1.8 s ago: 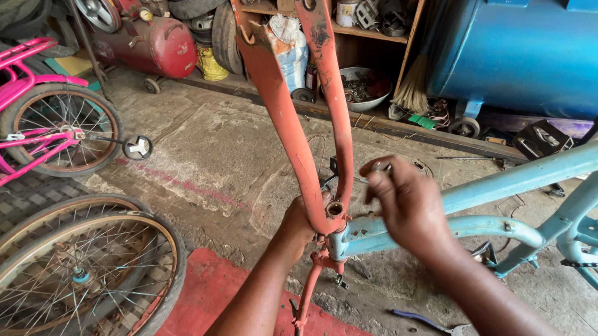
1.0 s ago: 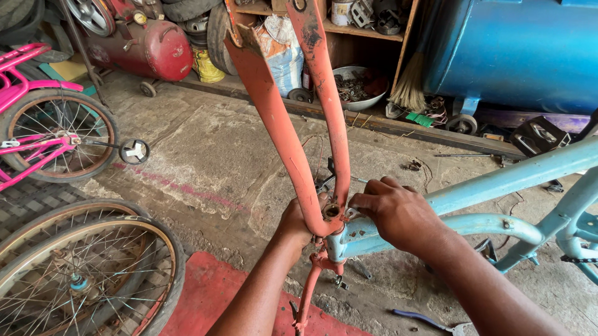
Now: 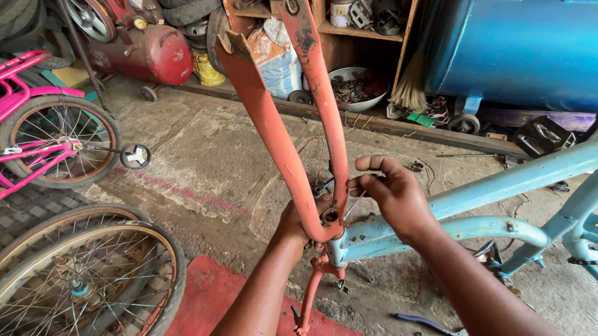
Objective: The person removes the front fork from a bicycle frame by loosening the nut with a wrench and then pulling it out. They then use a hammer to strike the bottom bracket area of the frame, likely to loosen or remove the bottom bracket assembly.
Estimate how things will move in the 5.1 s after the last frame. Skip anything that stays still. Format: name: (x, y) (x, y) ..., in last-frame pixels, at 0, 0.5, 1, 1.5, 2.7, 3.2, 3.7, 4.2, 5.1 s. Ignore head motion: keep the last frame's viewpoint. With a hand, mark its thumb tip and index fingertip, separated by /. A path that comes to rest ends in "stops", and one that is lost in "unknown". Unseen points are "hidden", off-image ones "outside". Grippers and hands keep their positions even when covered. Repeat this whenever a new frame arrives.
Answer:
silver open-end wrench: (354, 203) (347, 220) (343, 243) (360, 238) (374, 246) (383, 222) (362, 257) (422, 189) (361, 242)
orange bicycle front fork: (293, 168) (292, 166) (295, 165) (300, 165) (318, 167) (323, 165) (321, 163) (317, 165) (316, 167)
light blue bicycle frame: (500, 187) (503, 185) (500, 187) (502, 191) (509, 193) (504, 192) (505, 190) (526, 179) (499, 192)
left hand: (336, 200)/(337, 210) (340, 206)/(340, 214) (341, 207)/(341, 213) (344, 216)/(348, 214) (357, 219)/(350, 225) (351, 212)/(349, 222) (349, 204)/(343, 220) (357, 225)/(350, 223) (347, 204)/(348, 217)
right hand: (363, 179)/(357, 168) (353, 205)/(352, 198) (336, 300)/(327, 279) (369, 275)/(373, 255) (383, 275)/(379, 273) (397, 215)/(406, 213) (368, 299)/(352, 283) (445, 186)/(441, 191) (368, 251)/(362, 249)

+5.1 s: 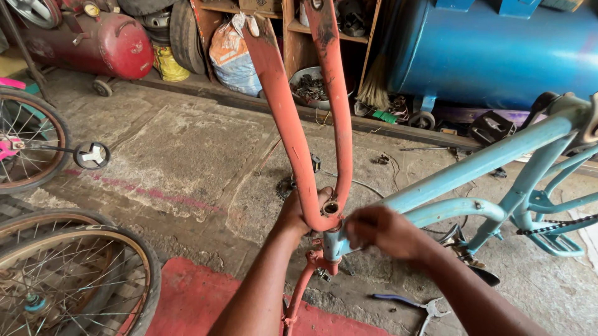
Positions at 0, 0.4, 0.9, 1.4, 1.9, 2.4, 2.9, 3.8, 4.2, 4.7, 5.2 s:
silver open-end wrench: (344, 227) hidden hidden hidden hidden hidden (390, 185) (355, 181) (362, 187) (356, 200) (350, 178)
light blue bicycle frame: (462, 172) (457, 175) (449, 180) (456, 176) (460, 173) (463, 169) (478, 161) (461, 169) stops
right hand: (350, 234)/(345, 233) (359, 330)/(350, 318) outside/(324, 332) outside outside (358, 327)/(362, 316) (403, 167)/(401, 165) (354, 175)/(360, 163) (366, 179)/(368, 174) (368, 179)/(373, 172) (352, 176)/(356, 158)

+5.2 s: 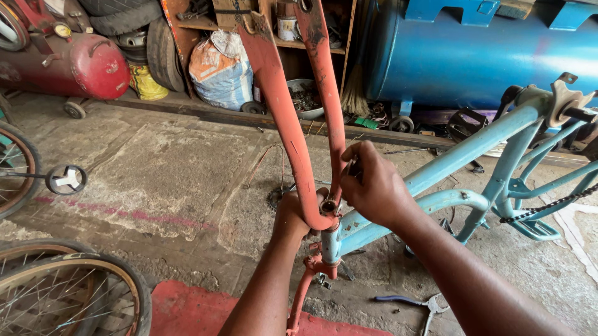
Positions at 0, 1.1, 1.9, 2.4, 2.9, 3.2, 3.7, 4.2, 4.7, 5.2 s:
silver open-end wrench: (348, 177) (386, 203) (338, 237) (345, 234) (363, 170) (374, 180) (357, 189) (351, 194) (339, 232) (354, 230)
right hand: (349, 176)/(351, 158) (400, 213)/(395, 217) (340, 249)/(328, 263) (353, 251)/(347, 265) (374, 170)/(372, 167) (375, 166)/(376, 175) (360, 172)/(362, 170) (349, 182)/(356, 173) (333, 263)/(326, 253) (358, 245)/(369, 237)

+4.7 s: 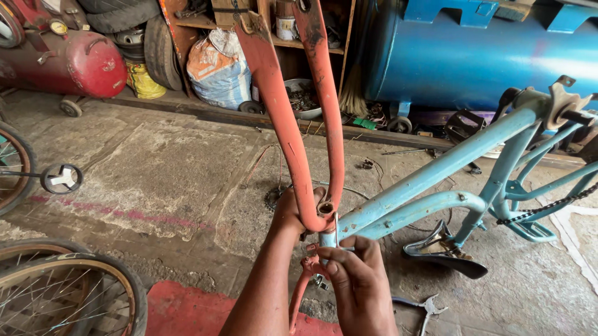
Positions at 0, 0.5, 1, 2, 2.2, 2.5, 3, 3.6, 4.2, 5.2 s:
silver open-end wrench: (336, 233) (352, 231) (372, 196) (359, 219) (361, 215) (356, 202) (337, 219) (339, 244) hidden (343, 241)
right hand: (330, 264)/(323, 254) (356, 247)/(367, 239) (376, 184)/(380, 176) (372, 225)/(374, 218) (380, 214)/(378, 212) (375, 189)/(380, 191) (332, 252)/(328, 243) (332, 275)/(335, 270) (377, 177)/(368, 176) (342, 269)/(349, 250)

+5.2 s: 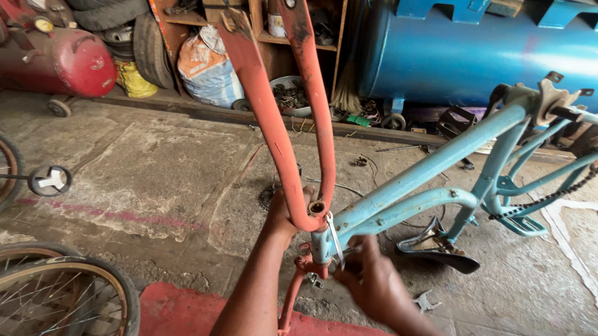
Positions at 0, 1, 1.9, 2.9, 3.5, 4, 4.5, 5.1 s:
silver open-end wrench: (335, 240) (351, 196) (325, 243) (348, 219) (347, 193) (327, 229) (329, 240) (329, 234)
left hand: (314, 195)/(310, 206) (318, 189)/(316, 199) (312, 191)/(311, 200) (315, 184)/(315, 193) (318, 179)/(318, 191) (313, 182)/(315, 195) (299, 197)/(312, 204) (316, 189)/(317, 200)
right hand: (335, 268)/(342, 249) (362, 194)/(369, 186) (317, 282)/(320, 259) (370, 235)/(368, 229) (360, 180)/(360, 173) (304, 264)/(315, 255) (320, 260)/(324, 246) (324, 251)/(311, 267)

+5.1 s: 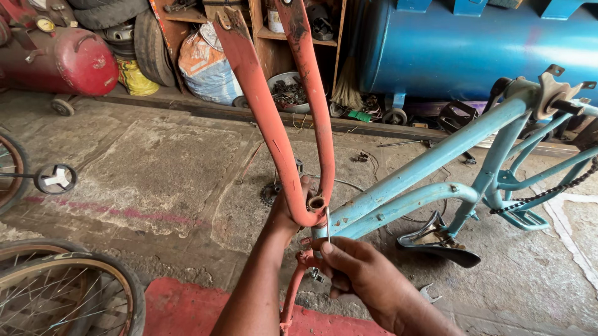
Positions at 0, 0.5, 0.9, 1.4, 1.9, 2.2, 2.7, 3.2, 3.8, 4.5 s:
silver open-end wrench: (328, 229) (342, 227) (354, 225) (356, 218) (343, 191) (338, 190) (339, 188) (337, 191) (337, 205) (344, 195)
right hand: (323, 245)/(310, 261) (345, 250)/(345, 233) (365, 241)/(373, 241) (375, 232)/(374, 227) (355, 177)/(354, 178) (338, 166)/(342, 172) (340, 165)/(337, 161) (338, 170)/(339, 168) (338, 184)/(341, 194) (349, 174)/(351, 171)

